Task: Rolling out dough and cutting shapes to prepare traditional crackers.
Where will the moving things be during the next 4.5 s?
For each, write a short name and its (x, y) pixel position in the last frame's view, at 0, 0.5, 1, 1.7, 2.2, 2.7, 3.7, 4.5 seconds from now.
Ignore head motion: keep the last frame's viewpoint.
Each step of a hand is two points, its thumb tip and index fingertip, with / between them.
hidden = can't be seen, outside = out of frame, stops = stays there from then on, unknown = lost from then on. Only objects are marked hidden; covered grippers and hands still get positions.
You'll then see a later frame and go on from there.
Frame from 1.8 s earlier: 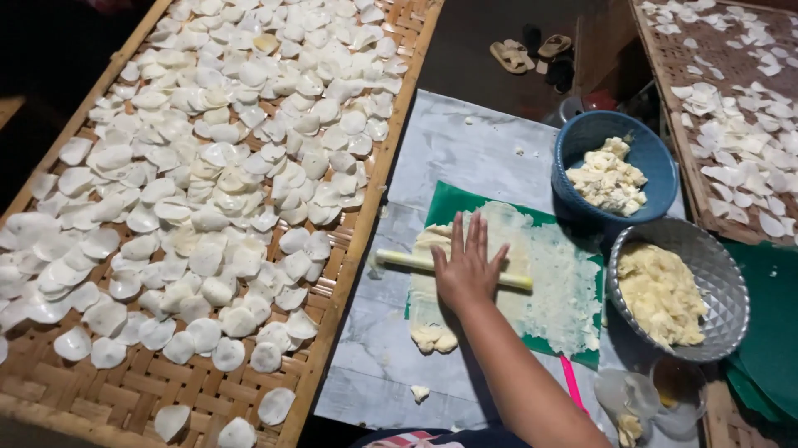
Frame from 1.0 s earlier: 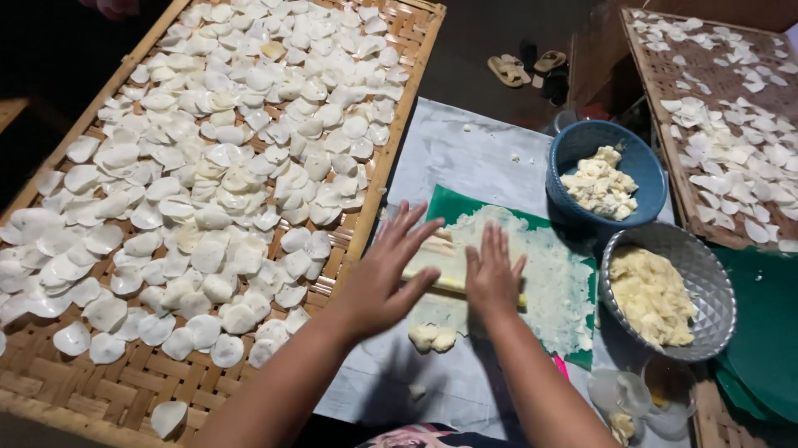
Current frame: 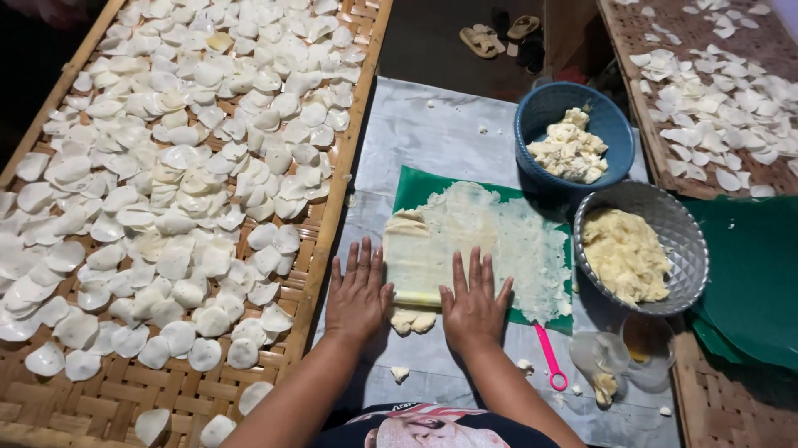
pale yellow rolling pin: (424, 299) (420, 321) (438, 244) (435, 208) (436, 233) (439, 244) (433, 188) (436, 225)
left hand: (392, 286)/(379, 249) (357, 320)/(367, 299) (407, 250)/(400, 218) (415, 174)/(396, 150) (409, 242)/(392, 204) (406, 262)/(391, 223) (421, 148)/(405, 127) (387, 222)/(394, 210)
right hand: (442, 289)/(456, 255) (468, 341)/(455, 315) (464, 260)/(465, 234) (451, 184)/(460, 155) (453, 246)/(473, 210) (443, 276)/(464, 236) (441, 153)/(454, 131) (466, 241)/(457, 217)

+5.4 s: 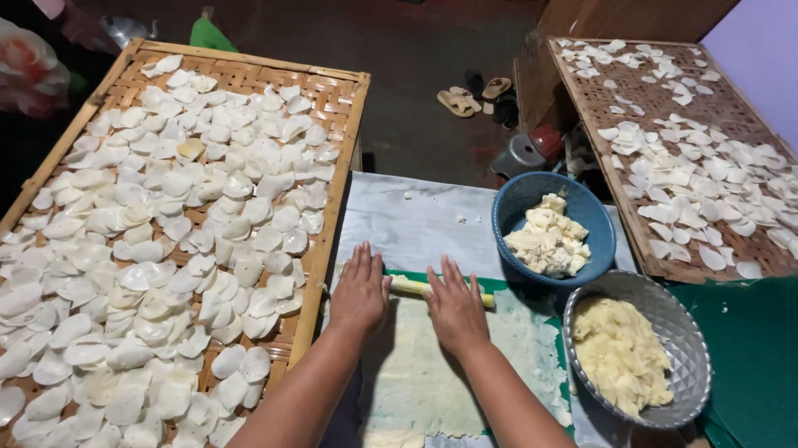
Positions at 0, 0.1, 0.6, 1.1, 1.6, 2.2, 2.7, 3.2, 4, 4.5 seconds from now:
pale yellow rolling pin: (415, 287) (415, 287) (412, 304) (411, 283) (420, 282) (416, 305) (413, 295) (415, 331) (411, 271) (408, 271)
left hand: (388, 281)/(374, 257) (391, 275)/(377, 249) (385, 309)/(372, 274) (392, 256)/(376, 235) (376, 281)/(384, 268) (396, 286)/(380, 259) (396, 264)/(377, 236) (387, 340)/(373, 302) (390, 224)/(372, 203) (373, 269)/(375, 258)
right hand: (426, 294)/(432, 270) (423, 286)/(434, 258) (420, 317)/(438, 280) (422, 260)/(436, 242) (441, 299)/(431, 280) (423, 287)/(435, 258) (423, 263)/(441, 232) (424, 352)/(442, 311) (416, 230)/(436, 206) (440, 277)/(435, 262)

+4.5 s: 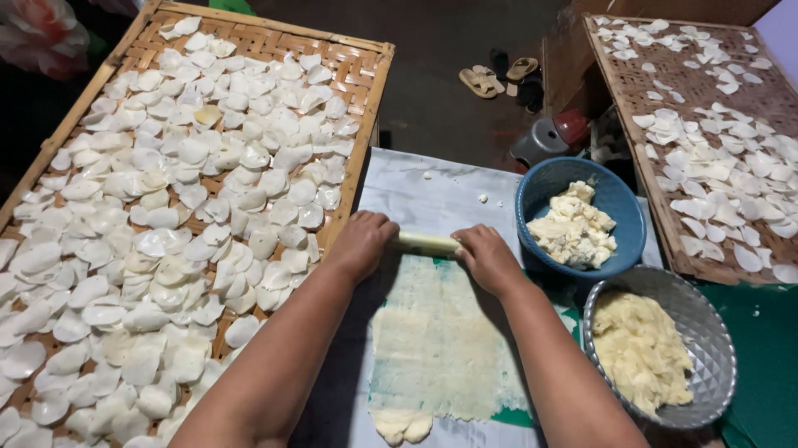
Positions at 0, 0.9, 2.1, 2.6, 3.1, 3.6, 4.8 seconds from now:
pale yellow rolling pin: (426, 244) (418, 308) (418, 364) (418, 393) (423, 399) (423, 444) (440, 288)
left hand: (391, 240)/(395, 229) (401, 285)/(388, 253) (393, 315)/(371, 274) (379, 368)/(369, 327) (386, 384)/(374, 343) (356, 441)/(373, 408) (418, 249)/(396, 217)
right hand: (459, 252)/(455, 237) (441, 289)/(451, 257) (448, 321)/(467, 290) (447, 377)/(457, 340) (448, 385)/(465, 348) outside/(452, 437) (458, 263)/(469, 232)

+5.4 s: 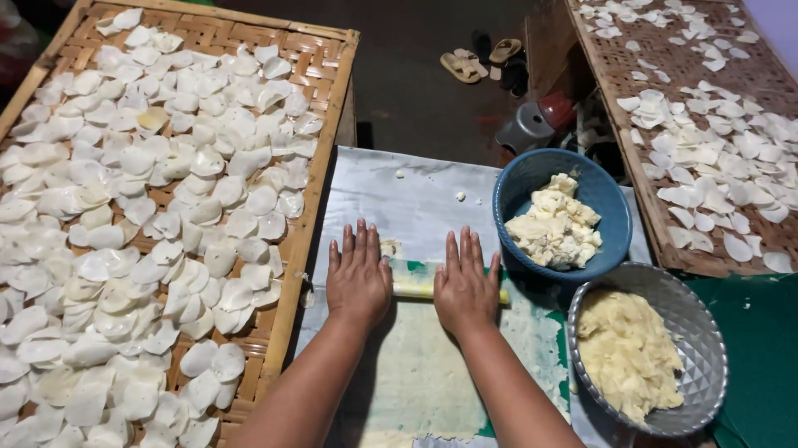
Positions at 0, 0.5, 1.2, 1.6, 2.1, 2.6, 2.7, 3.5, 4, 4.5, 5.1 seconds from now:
pale yellow rolling pin: (419, 290) (419, 270) (416, 256) (415, 269) (418, 305) (409, 359) (404, 386) (417, 407) (420, 403) (419, 398) (420, 392)
pink plastic spatula: (541, 442) (541, 442) (541, 442) (541, 442) (541, 442) (541, 442) (541, 442) (538, 432) outside (463, 440) (419, 432)
left hand: (387, 258)/(373, 227) (393, 234)/(375, 201) (386, 220)/(371, 190) (388, 236)/(371, 205) (383, 312)/(368, 272) (388, 370)/(376, 325) (377, 412)/(369, 366) (358, 409)/(365, 397) (347, 406)/(358, 399) (341, 401)/(355, 394) (342, 390)/(353, 397)
right hand: (439, 266)/(451, 232) (438, 244)/(449, 211) (433, 224)/(444, 196) (424, 244)/(446, 213) (424, 325)/(447, 286) (427, 366)/(441, 323) (431, 412)/(441, 365) outside outside outside outside

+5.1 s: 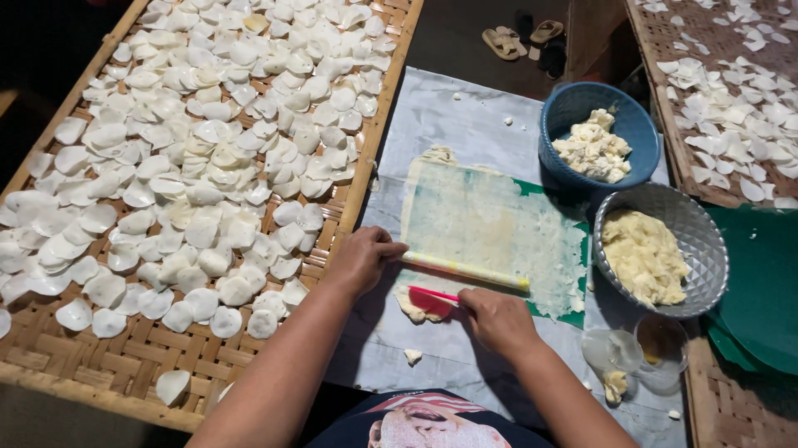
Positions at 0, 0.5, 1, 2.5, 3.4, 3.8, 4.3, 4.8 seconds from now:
pale yellow rolling pin: (453, 268) (452, 267) (448, 265) (448, 265) (448, 265) (472, 130) (501, 124) (369, 242)
green plastic sheet with flattened dough: (495, 239) (495, 239) (495, 239) (495, 239) (477, 245) (429, 246) (435, 255) (438, 257)
pink plastic spatula: (449, 300) (471, 306) (474, 328) (533, 360) stops
small lump of dough: (419, 307) (419, 307) (425, 310) (549, 337) (543, 347) (535, 338) (523, 324) (507, 306)
left hand: (390, 254)/(399, 260) (391, 255)/(401, 257) (420, 333)/(421, 305) (396, 270)/(386, 263) (394, 258)/(391, 243) (362, 272)/(331, 251) (354, 293)/(334, 261) (408, 251)/(406, 250)
right hand: (468, 310)/(466, 308) (489, 316)/(489, 312) (483, 337)/(485, 337) (559, 326)/(585, 314) (543, 325)/(539, 326) (509, 176)/(517, 146) (535, 169)/(539, 168) (488, 312)/(485, 282)

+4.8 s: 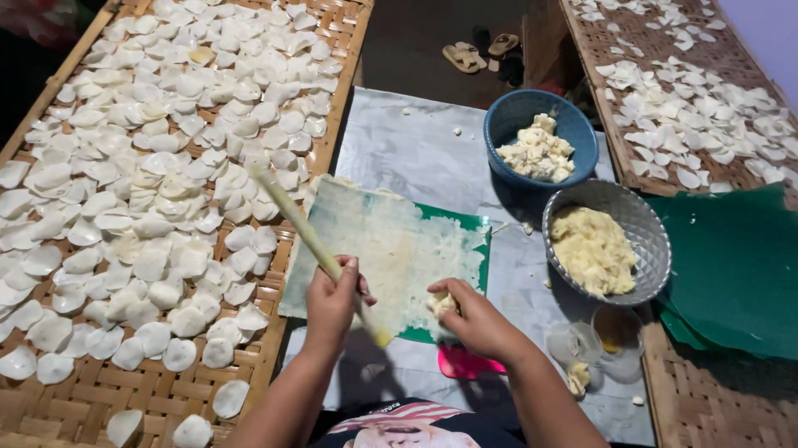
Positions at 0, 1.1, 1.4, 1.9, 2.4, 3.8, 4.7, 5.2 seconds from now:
pale yellow rolling pin: (322, 255) (324, 283) (322, 284) (304, 264) (316, 269) (319, 265) (390, 167) (369, 191)
green plastic sheet with flattened dough: (389, 263) (389, 263) (389, 263) (394, 263) (413, 265) stops
pink plastic spatula: (481, 363) (491, 364) (529, 321) (517, 279) stops
small lump of dough: (441, 304) (429, 332) stops
left hand: (355, 259)/(354, 259) (335, 298)/(327, 291) (337, 299)/(326, 290) (316, 301)/(309, 292) (325, 300)/(317, 287) (327, 300)/(322, 286) (376, 170)/(383, 176) (364, 207)/(363, 196)
right hand: (437, 313)/(434, 284) (502, 377)/(507, 358) (527, 339)/(541, 330) (479, 313)/(481, 323) (501, 295)/(503, 301) (507, 294)/(504, 291) (458, 359)/(445, 359) (473, 312)/(475, 313)

